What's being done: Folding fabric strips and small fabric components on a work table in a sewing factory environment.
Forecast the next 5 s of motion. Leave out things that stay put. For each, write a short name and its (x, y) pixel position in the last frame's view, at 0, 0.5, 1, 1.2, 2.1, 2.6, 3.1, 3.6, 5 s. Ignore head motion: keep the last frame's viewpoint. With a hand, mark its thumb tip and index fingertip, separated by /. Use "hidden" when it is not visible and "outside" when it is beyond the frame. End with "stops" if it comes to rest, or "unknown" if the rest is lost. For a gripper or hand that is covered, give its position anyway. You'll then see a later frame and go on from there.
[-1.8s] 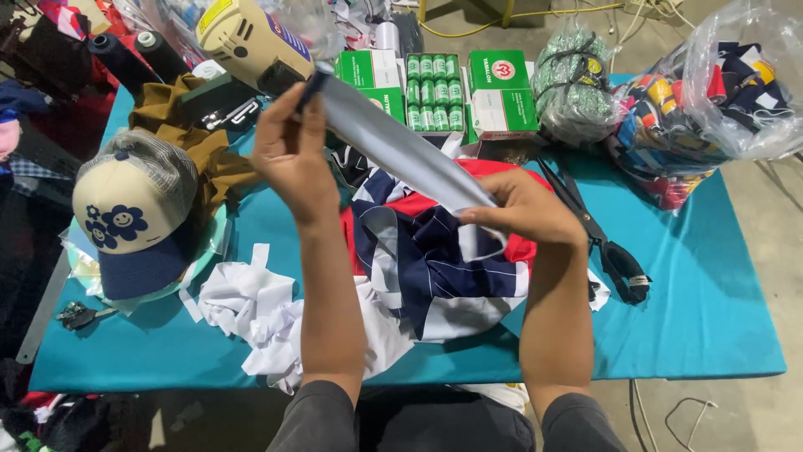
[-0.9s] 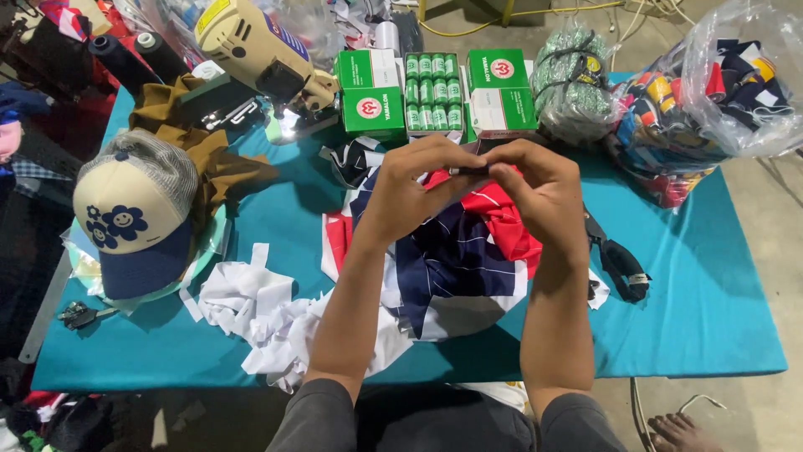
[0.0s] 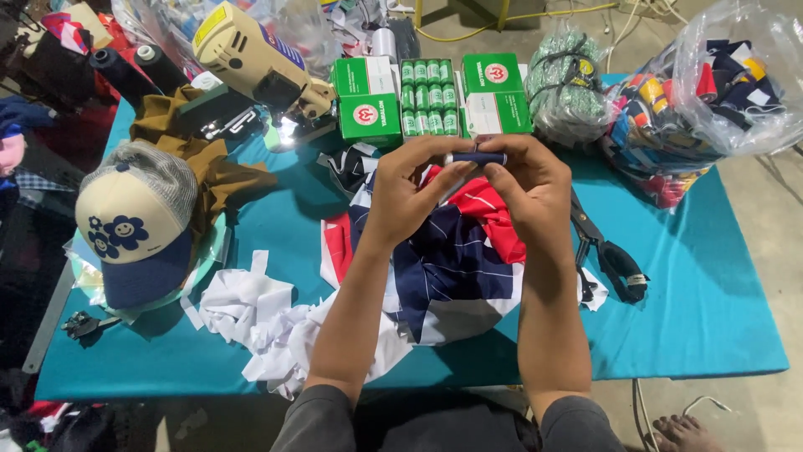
navy fabric strip with pale backing: (477, 158) (476, 156) (493, 160) (496, 169) (572, 152) (537, 164) (484, 178) (435, 159) (442, 150)
left hand: (467, 171)/(472, 143) (463, 159)/(471, 138) (475, 168)/(487, 156) (474, 170)/(486, 160) (468, 184)/(461, 189) (413, 214)/(421, 216) (480, 176)/(481, 152) (402, 123)/(395, 112) (375, 118)/(363, 109)
right hand: (487, 166)/(480, 145) (487, 162)/(490, 125) (535, 167)/(517, 103) (535, 164)/(504, 113) (682, 138)/(694, 131) (641, 132)/(655, 126) (488, 173)/(490, 148) (447, 186)/(447, 189) (538, 149)/(538, 135)

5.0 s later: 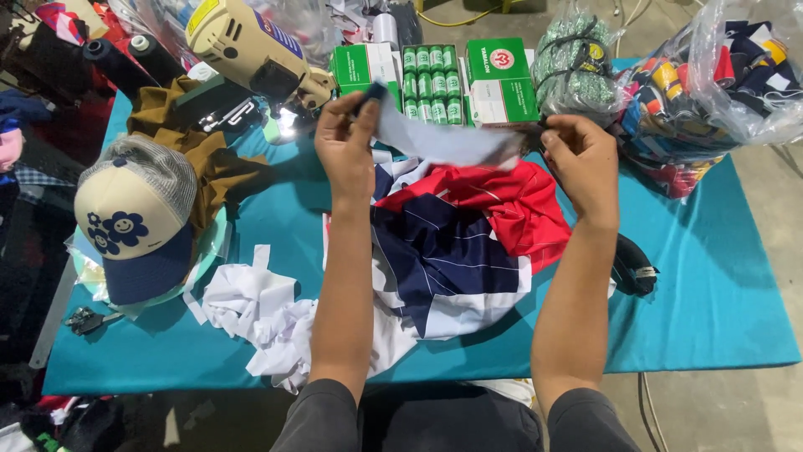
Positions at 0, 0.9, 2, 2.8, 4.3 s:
navy fabric strip with pale backing: (445, 141) (474, 146) (474, 157) (481, 148) (476, 154)
left hand: (375, 108)/(363, 98) (472, 155)/(475, 127) (469, 167)/(479, 145) (472, 162)/(475, 134) (478, 161)/(482, 134)
right hand: (546, 139)/(545, 124) (483, 153)/(494, 92) (551, 142)/(527, 80) (493, 155)/(492, 130) (488, 155)/(486, 134)

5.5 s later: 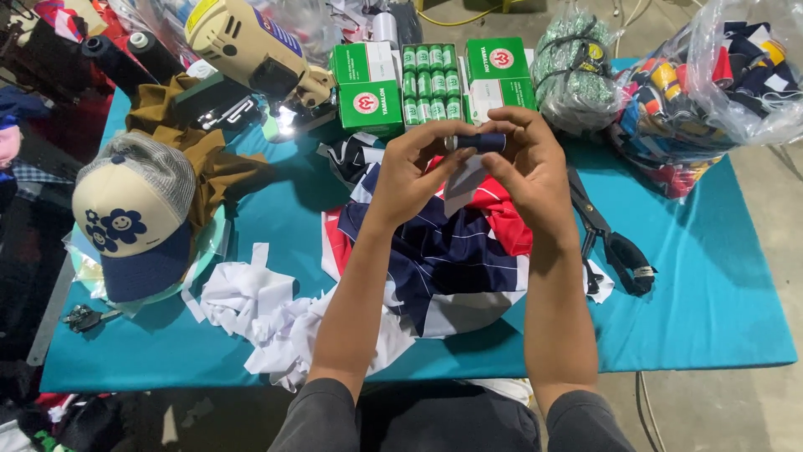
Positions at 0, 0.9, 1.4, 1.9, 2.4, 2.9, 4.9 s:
left hand: (466, 155)/(472, 128) (464, 151)/(469, 126) (464, 150)/(469, 126) (463, 149)/(471, 125) (469, 150)/(475, 128) (477, 159)/(480, 132) (500, 212)/(487, 183)
right hand: (487, 151)/(490, 120) (484, 146)/(482, 122) (483, 148)/(481, 121) (495, 144)/(492, 118) (480, 152)/(487, 135) (480, 159)/(491, 140) (686, 73)/(699, 69)

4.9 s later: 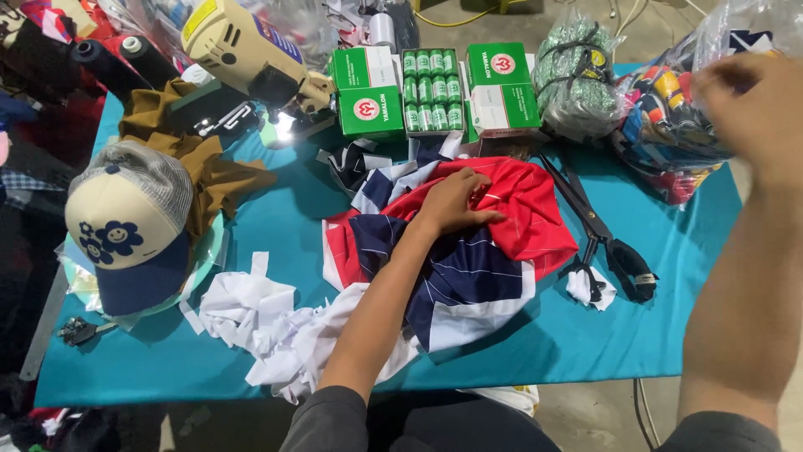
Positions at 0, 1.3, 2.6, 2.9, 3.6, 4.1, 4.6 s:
pale blue-white fabric strip: (386, 180) (420, 152) (532, 170) (549, 155) (518, 172) (506, 209) (494, 209)
left hand: (504, 216)/(490, 186) (426, 151)/(425, 146) (415, 191)/(392, 198) (382, 176)/(389, 177) (287, 126)/(298, 110) (394, 126)/(402, 126) (401, 127)/(410, 123)
right hand: (690, 80)/(702, 75) (488, 193)/(499, 188) (677, 135)/(647, 147) (754, 149)/(744, 157) (766, 157)/(733, 154) (637, 158)/(643, 164) (600, 160)/(591, 162)

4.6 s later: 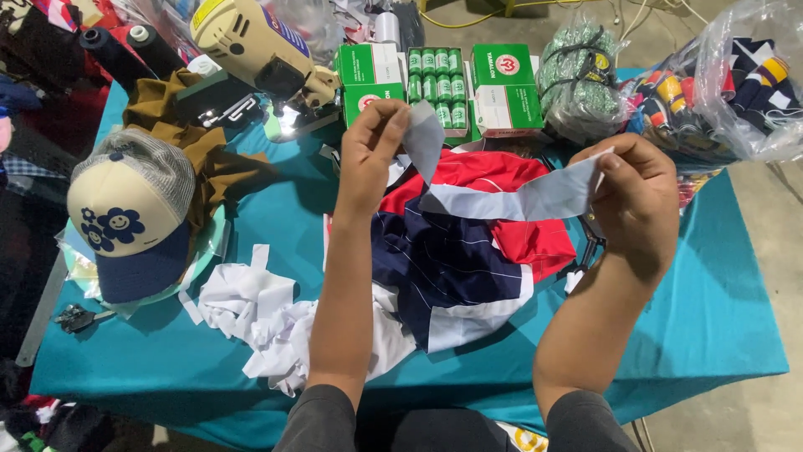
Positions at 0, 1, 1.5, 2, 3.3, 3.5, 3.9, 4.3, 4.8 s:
left hand: (406, 120)/(415, 117) (505, 182)/(511, 156) (504, 179)/(509, 168) (488, 167)/(501, 160) (503, 170)/(507, 170) (502, 172)/(506, 168) (497, 165)/(511, 159) (497, 167)/(505, 161) (501, 172)/(507, 162)
right hand: (602, 158)/(593, 161) (509, 182)/(523, 145) (520, 175)/(525, 155) (520, 169)/(517, 160) (514, 168)/(513, 160) (518, 169)/(521, 146) (515, 165)/(515, 154) (512, 165)/(511, 154) (505, 169)/(504, 158)

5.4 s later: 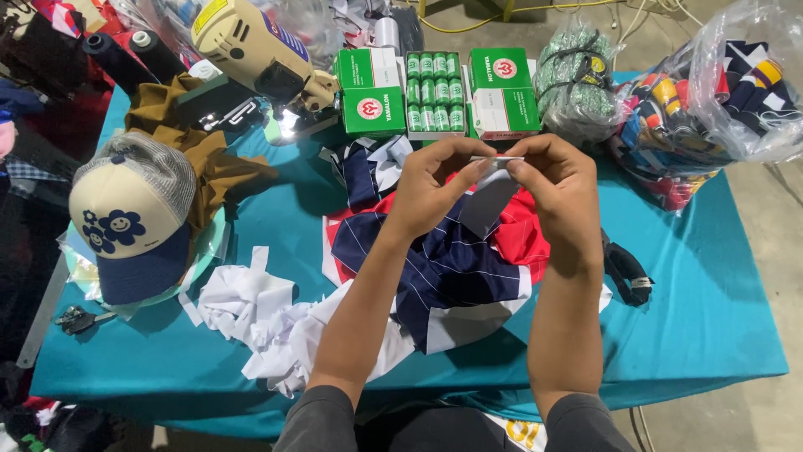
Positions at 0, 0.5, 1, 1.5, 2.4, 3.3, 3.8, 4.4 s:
left hand: (487, 166)/(493, 151) (485, 162)/(493, 150) (484, 159)/(491, 141) (487, 166)/(494, 148) (486, 170)/(494, 154) (478, 174)/(488, 171) (482, 174)/(493, 168) (478, 179)/(496, 181)
right hand: (509, 163)/(507, 155) (504, 163)/(502, 153) (506, 157)/(504, 148) (508, 153)/(501, 152) (505, 164)/(498, 154) (513, 175)/(501, 166) (509, 170)/(496, 169) (500, 175)/(493, 163)

